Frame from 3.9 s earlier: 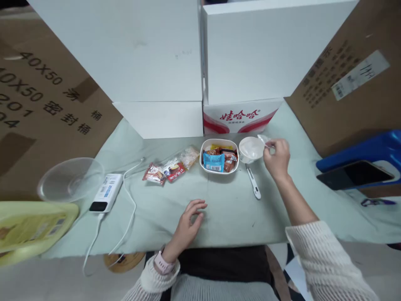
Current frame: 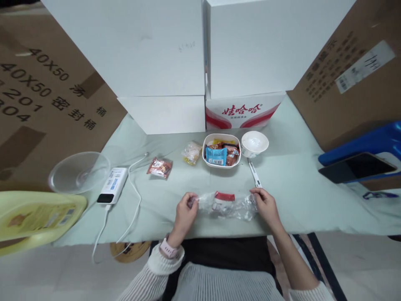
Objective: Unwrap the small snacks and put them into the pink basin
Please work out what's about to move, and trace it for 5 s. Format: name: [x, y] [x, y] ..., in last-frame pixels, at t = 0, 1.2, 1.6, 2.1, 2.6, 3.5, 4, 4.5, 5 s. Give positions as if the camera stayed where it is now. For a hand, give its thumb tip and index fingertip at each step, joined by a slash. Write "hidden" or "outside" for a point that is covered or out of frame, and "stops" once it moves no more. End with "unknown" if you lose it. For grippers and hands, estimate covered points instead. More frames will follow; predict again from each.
red and white snack packet: [224, 201] [216, 208] [216, 208] [216, 208] [226, 197] [225, 137] stops
clear plastic wrap sheet: [224, 206] [216, 197] [216, 198] [218, 211] [216, 209] [219, 209] [219, 196] [216, 195] [219, 194]
left hand: [197, 199]/[198, 198] [186, 193]/[190, 187] [200, 209]/[202, 208] [198, 247]/[201, 243] [200, 232]/[207, 227] [190, 240]/[196, 237] [194, 194]/[197, 199] [190, 189]/[185, 182] [211, 207]/[209, 188]
right hand: [254, 194]/[250, 193] [251, 189]/[249, 183] [238, 206]/[235, 207] [244, 229]/[239, 225] [227, 203]/[220, 187] [254, 238]/[246, 238] [244, 186]/[245, 188] [241, 184]/[245, 176] [233, 199]/[234, 182]

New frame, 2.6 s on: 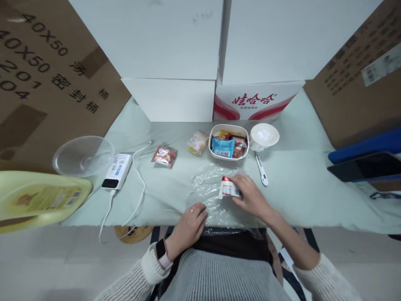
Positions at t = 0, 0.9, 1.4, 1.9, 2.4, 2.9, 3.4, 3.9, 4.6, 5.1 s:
red and white snack packet: [231, 188] [233, 127] stops
clear plastic wrap sheet: [219, 199] [223, 199] [224, 186] [221, 187] [224, 185] [221, 185] [221, 186] [218, 198] [217, 196] [215, 194]
left hand: [203, 220]/[210, 216] [193, 227]/[199, 224] [198, 184]/[201, 189] [194, 179]/[189, 171] [214, 197]/[212, 178] [218, 215]/[224, 199] [234, 217]/[237, 200] [227, 222]/[235, 218] [205, 197]/[205, 192] [210, 213]/[205, 197]
right hand: [231, 194]/[225, 178] [256, 229]/[249, 227] [250, 178]/[250, 180] [246, 176]/[250, 168] [236, 190]/[238, 174] [252, 206]/[250, 202] [255, 202]/[251, 200] [260, 224]/[252, 202] [229, 191]/[231, 180] [230, 191]/[229, 181]

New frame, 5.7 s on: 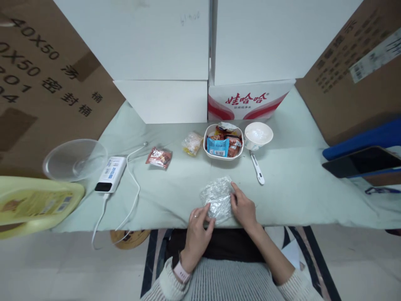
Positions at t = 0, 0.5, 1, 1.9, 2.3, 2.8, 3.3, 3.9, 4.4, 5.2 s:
brown snack packet: [159, 157] [159, 157] [159, 157] [159, 157] [159, 157] [159, 157] [159, 157] [159, 157] [159, 157] [173, 162]
clear plastic wrap sheet: [218, 198] [222, 200] [220, 203] [222, 199] [220, 198] [222, 198] [219, 198] [223, 212] [248, 164] hidden
clear plastic wrap sheet: [159, 157] [159, 157] [159, 157] [159, 157] [159, 157] [159, 157] [159, 157] [159, 157] [159, 157] [174, 161]
left hand: [210, 218]/[212, 203] [219, 214]/[220, 197] [217, 232]/[218, 211] [205, 201]/[208, 200] [203, 197]/[201, 186] [217, 210]/[220, 194] [219, 198]/[223, 203] [211, 201]/[218, 204] [204, 197]/[204, 182] [178, 169]/[170, 155]
right hand: [233, 195]/[229, 183] [239, 196]/[234, 187] [241, 217]/[234, 217] [239, 202]/[240, 191] [235, 198]/[234, 188] [233, 208]/[228, 203] [232, 202]/[227, 201] [229, 200]/[225, 203] [251, 166]/[253, 166] [233, 163]/[230, 163]

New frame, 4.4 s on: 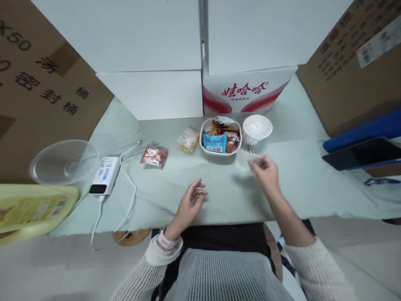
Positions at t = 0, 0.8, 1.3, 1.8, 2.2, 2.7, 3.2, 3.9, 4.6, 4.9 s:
brown snack packet: [154, 156] [169, 161] [211, 187] [212, 191] [211, 193] [215, 193] stops
clear plastic wrap sheet: [154, 156] [169, 159] [211, 187] [212, 190] [207, 192] [214, 193] [212, 194] [219, 192] [214, 204] [218, 201]
left hand: [202, 196]/[202, 181] [175, 168]/[165, 153] [202, 190]/[202, 178] [212, 195]/[214, 186] [199, 191]/[200, 186] [192, 188]/[193, 188] [181, 192]/[179, 179] [197, 199]/[201, 200] [198, 209]/[204, 205] [199, 188]/[203, 183]
right hand: [250, 163]/[252, 162] [231, 161]/[228, 160] [217, 195]/[217, 181] [222, 192]/[219, 192] [219, 195]/[217, 187] [235, 191]/[232, 190] [243, 196]/[236, 193] [243, 196]/[240, 198] [236, 195]/[233, 196] [238, 171]/[236, 169]

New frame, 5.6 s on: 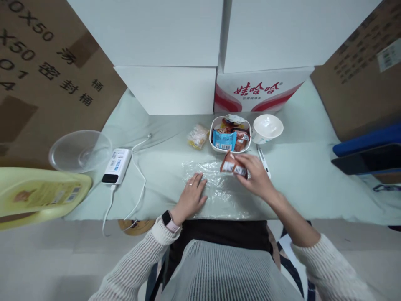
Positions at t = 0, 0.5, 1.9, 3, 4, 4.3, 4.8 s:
brown snack packet: [234, 165] [227, 128] stops
clear plastic wrap sheet: [219, 189] [219, 188] [218, 182] [221, 180] [215, 185] [212, 181] [213, 182]
left hand: [205, 195]/[208, 181] [200, 224]/[204, 209] [190, 172]/[191, 173] [213, 196]/[217, 182] [206, 189]/[216, 190] [201, 178]/[194, 170] [218, 195]/[212, 176]
right hand: [235, 170]/[231, 155] [252, 208]/[247, 201] [246, 169]/[245, 169] [250, 193]/[248, 187] [234, 188]/[234, 192] [225, 177]/[227, 165] [218, 191]/[217, 174]

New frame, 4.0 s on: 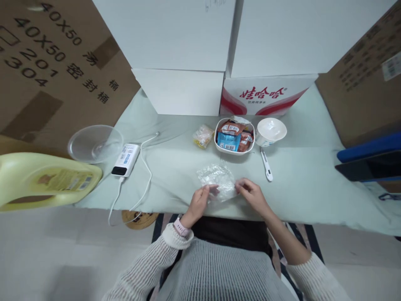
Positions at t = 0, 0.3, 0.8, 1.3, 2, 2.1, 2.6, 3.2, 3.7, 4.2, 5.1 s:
clear plastic wrap sheet: [217, 181] [215, 179] [216, 180] [217, 182] [224, 185] [223, 184] [221, 181] [216, 182] [220, 182] [221, 185] [224, 191]
left hand: [209, 185]/[219, 187] [204, 174]/[198, 167] [220, 193]/[215, 174] [219, 210]/[220, 193] [212, 185]/[209, 175] [211, 185]/[207, 173] [205, 184]/[204, 172] [200, 185]/[202, 173] [218, 195]/[220, 180] [221, 185]/[224, 187] [219, 190]/[220, 183]
right hand: [236, 186]/[236, 190] [228, 176]/[230, 165] [220, 189]/[220, 172] [236, 196]/[233, 197] [241, 186]/[240, 175] [242, 187]/[238, 178] [239, 186]/[231, 181] [233, 184]/[227, 181] [232, 189]/[228, 189] [228, 186]/[228, 188] [231, 190]/[228, 181]

